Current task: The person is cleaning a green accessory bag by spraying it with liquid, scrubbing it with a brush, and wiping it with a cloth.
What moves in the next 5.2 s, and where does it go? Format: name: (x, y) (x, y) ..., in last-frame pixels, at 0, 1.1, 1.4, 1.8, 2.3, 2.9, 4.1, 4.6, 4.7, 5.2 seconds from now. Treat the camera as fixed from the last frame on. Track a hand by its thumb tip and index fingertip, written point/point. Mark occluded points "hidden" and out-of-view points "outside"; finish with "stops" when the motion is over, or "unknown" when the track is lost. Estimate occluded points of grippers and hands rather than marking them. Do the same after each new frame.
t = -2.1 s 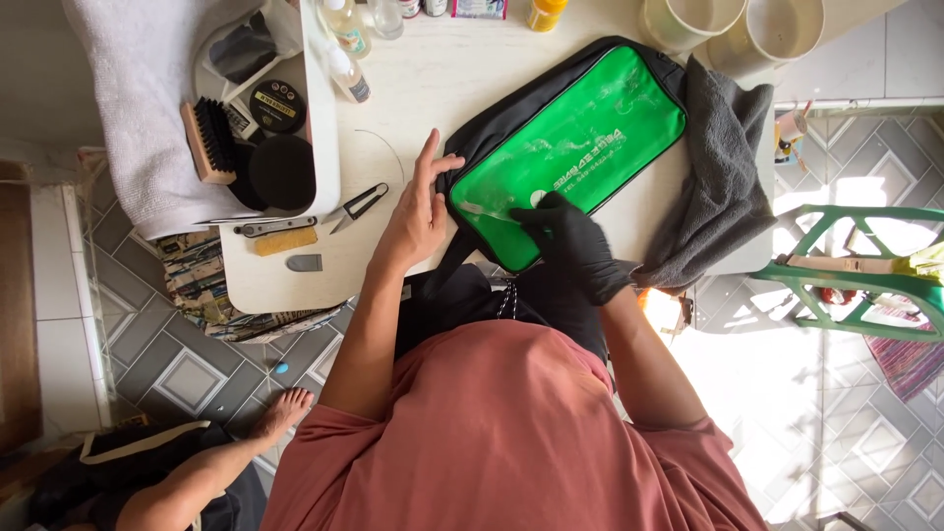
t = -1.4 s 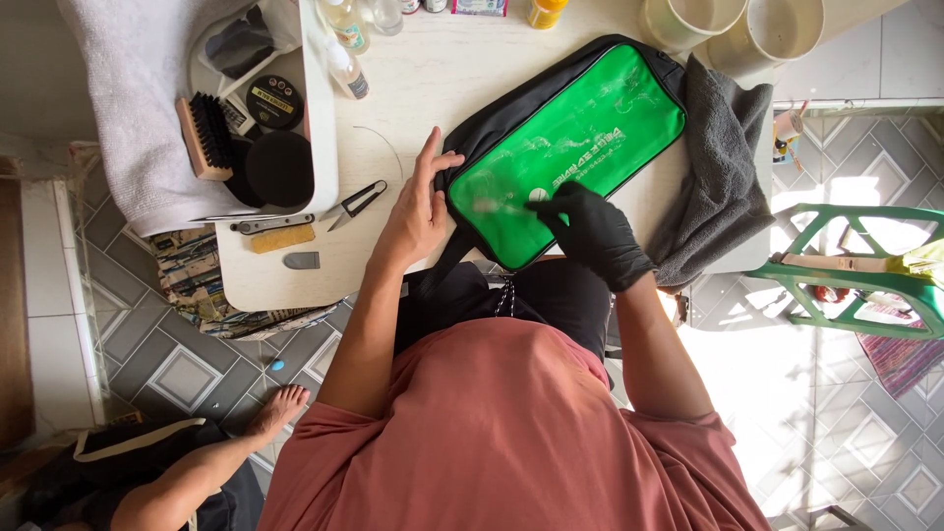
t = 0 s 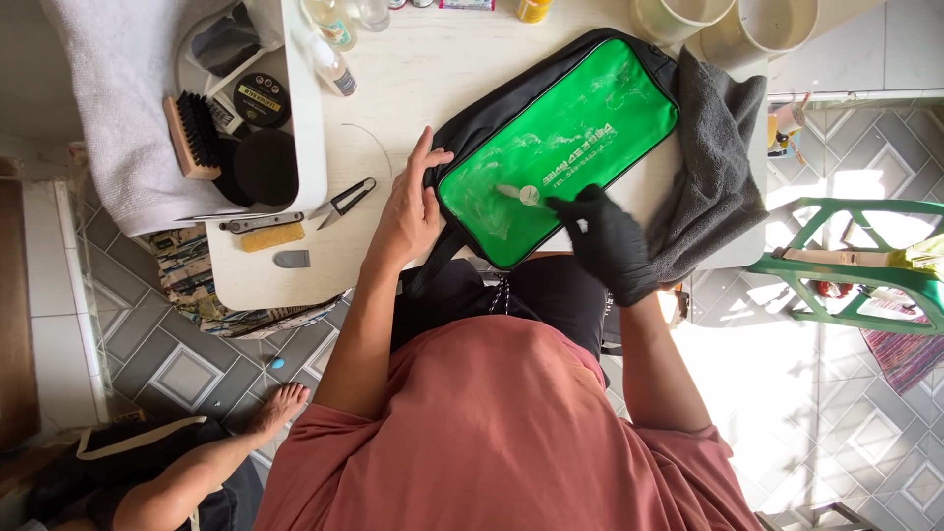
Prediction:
white toothbrush: (540, 202) (526, 252) (546, 232) (537, 263) (584, 243) (583, 244) (651, 183) (589, 218) (626, 194) (657, 160)
left hand: (427, 196)/(428, 131) (428, 193)/(431, 130) (428, 195)/(431, 130) (427, 197)/(447, 139) (430, 197)/(462, 158) stops
right hand: (552, 227)/(545, 225) (553, 265)/(536, 252) (570, 253)/(558, 245) (568, 268)/(555, 260) (600, 262)/(586, 249) (599, 263)/(590, 250) (654, 215)/(651, 194) (608, 233)/(600, 222) (644, 210)/(640, 197) (647, 190)/(641, 174)

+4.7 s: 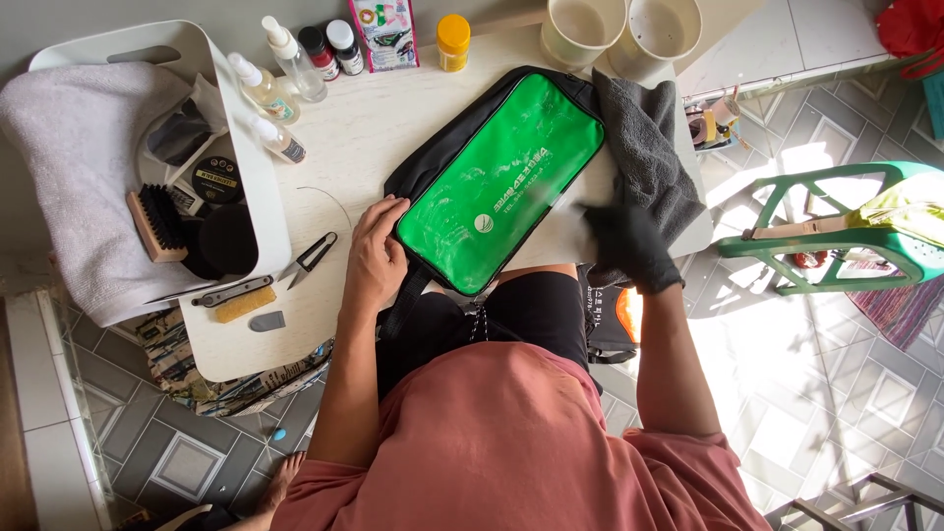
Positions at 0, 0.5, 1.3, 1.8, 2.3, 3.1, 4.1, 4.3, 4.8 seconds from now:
white toothbrush: (572, 207) (591, 172) (553, 173) (681, 28) (674, 29) (541, 148) (528, 144) (492, 182) (509, 171)
right hand: (591, 218)/(586, 207) (588, 199)/(581, 186) (558, 195)/(552, 184) (695, 58)/(689, 38) (686, 40)/(679, 31) (561, 159)/(552, 155) (541, 151)/(535, 146) (510, 172)/(506, 170) (532, 177)/(521, 173)

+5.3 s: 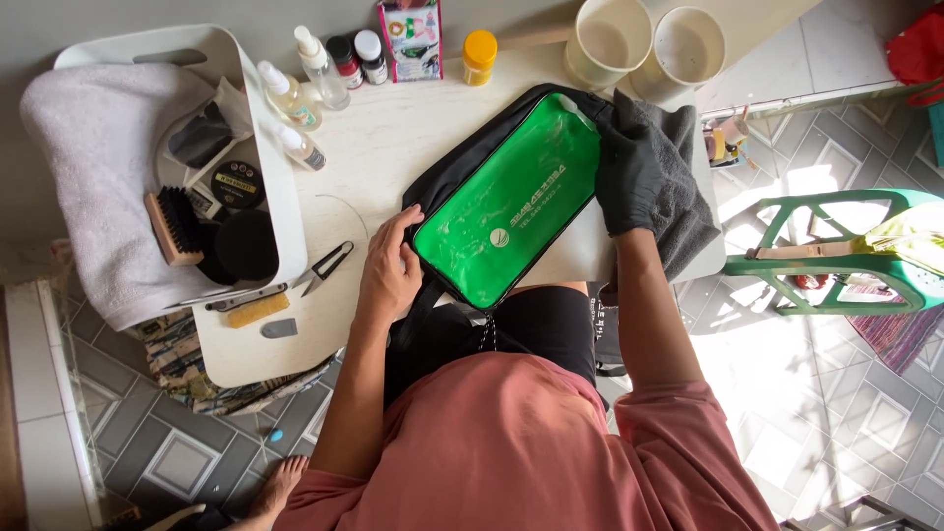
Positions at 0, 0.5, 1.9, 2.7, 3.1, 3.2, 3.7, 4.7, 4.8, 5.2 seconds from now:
white toothbrush: (587, 122) (574, 141) (502, 206) (463, 256) (470, 268) (500, 262) (548, 247) (601, 218) (608, 211) (608, 221)
left hand: (402, 251)/(420, 207) (403, 251)/(420, 208) (396, 246)/(413, 204) (397, 247)/(409, 204) (399, 246)/(413, 206) (400, 246)/(419, 210) (400, 249)/(430, 222) stops
right hand: (594, 148)/(586, 136) (586, 147)/(577, 136) (513, 230)/(508, 216) (485, 267)/(479, 246) (500, 286)/(493, 259) (536, 278)/(523, 257) (565, 259)/(575, 251) (611, 249)/(604, 234) (615, 247)/(608, 222) (615, 260)/(611, 238)

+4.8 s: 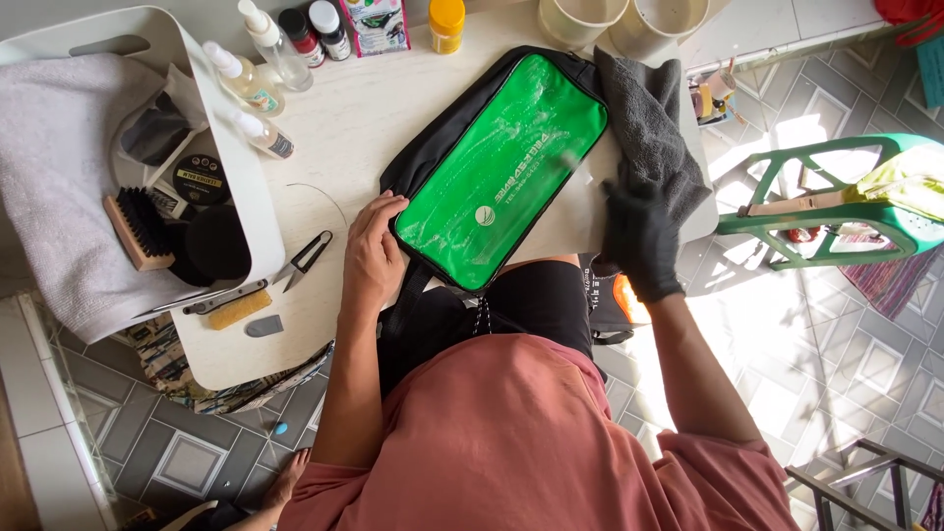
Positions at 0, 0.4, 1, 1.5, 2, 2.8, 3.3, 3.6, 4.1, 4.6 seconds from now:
white toothbrush: (593, 178) (594, 188) (566, 204) (572, 179) (546, 194) (591, 125) (550, 144) (579, 117) (577, 100) (573, 89)
right hand: (603, 216)/(594, 190) (603, 229)/(598, 206) (589, 232)/(580, 216) (587, 200)/(584, 198) (568, 203)/(562, 203) (600, 153)/(596, 157) (569, 162)/(562, 157) (586, 140)/(579, 131) (581, 128)/(569, 120) (579, 85)/(591, 95)

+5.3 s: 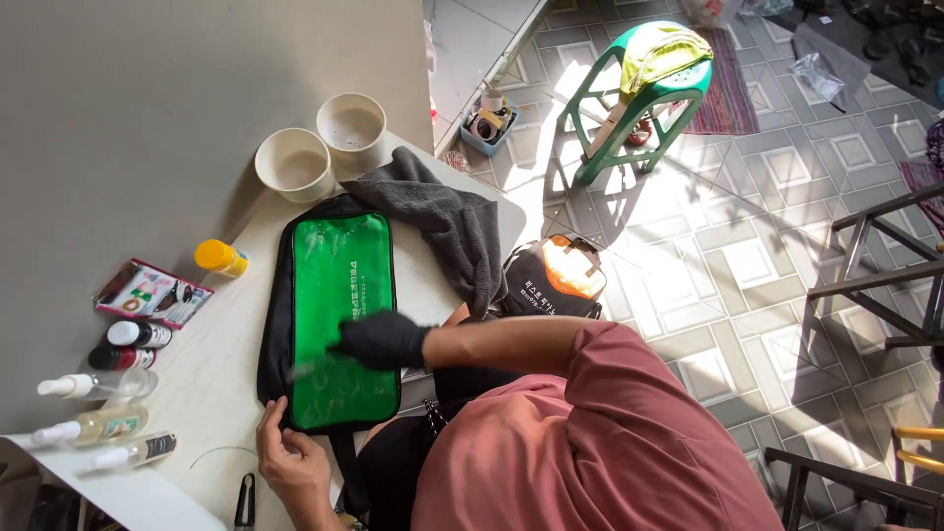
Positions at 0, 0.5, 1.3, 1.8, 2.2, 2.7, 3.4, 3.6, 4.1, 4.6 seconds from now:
white toothbrush: (327, 360) (333, 369) (343, 352) (353, 388) (400, 297) (410, 318) (410, 251) (406, 286) (405, 329) (351, 355)
left hand: (284, 438)/(283, 400) (284, 441)/(282, 405) (281, 440)/(277, 403) (284, 440)/(279, 401) (283, 439)/(279, 401) (284, 438)/(280, 400) (285, 437)/(282, 401) (282, 438)/(281, 401) (283, 440)/(278, 401) (278, 444)/(240, 414)
right hand: (347, 343)/(327, 338) (350, 341)/(338, 340) (352, 347)/(362, 338) (376, 369)/(363, 366) (418, 305)/(410, 301) (429, 315)/(428, 314) (450, 274)/(434, 260) (435, 291)/(415, 285) (429, 334)/(425, 323) (352, 360)/(351, 356)

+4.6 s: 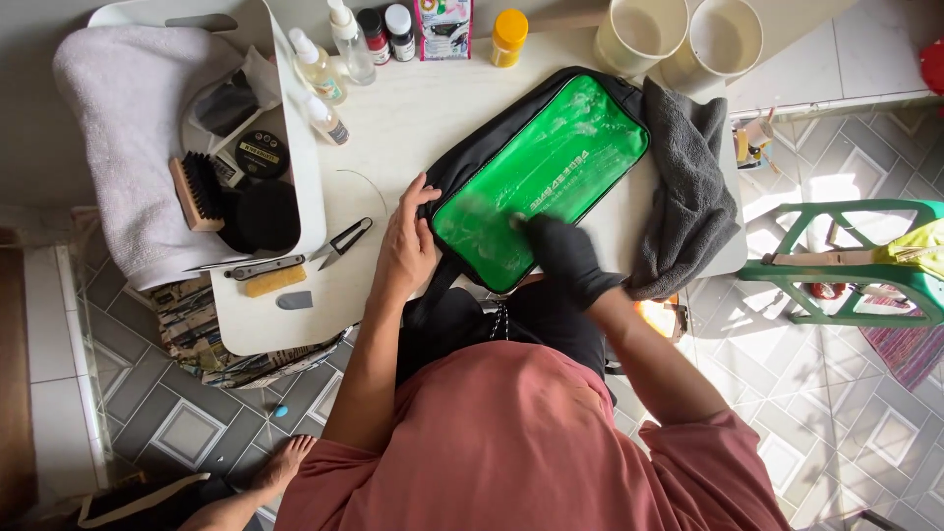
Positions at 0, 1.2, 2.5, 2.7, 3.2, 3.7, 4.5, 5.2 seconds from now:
white toothbrush: (519, 221) (607, 107) (514, 254) (638, 162) (633, 171) (581, 228) (614, 220) (544, 260)
right hand: (520, 226)/(516, 221) (611, 136)/(607, 125) (547, 273)/(543, 254) (647, 194)/(643, 180) (635, 204)/(632, 190) (588, 260)/(585, 244) (618, 250)/(616, 233) (576, 274)/(563, 257)

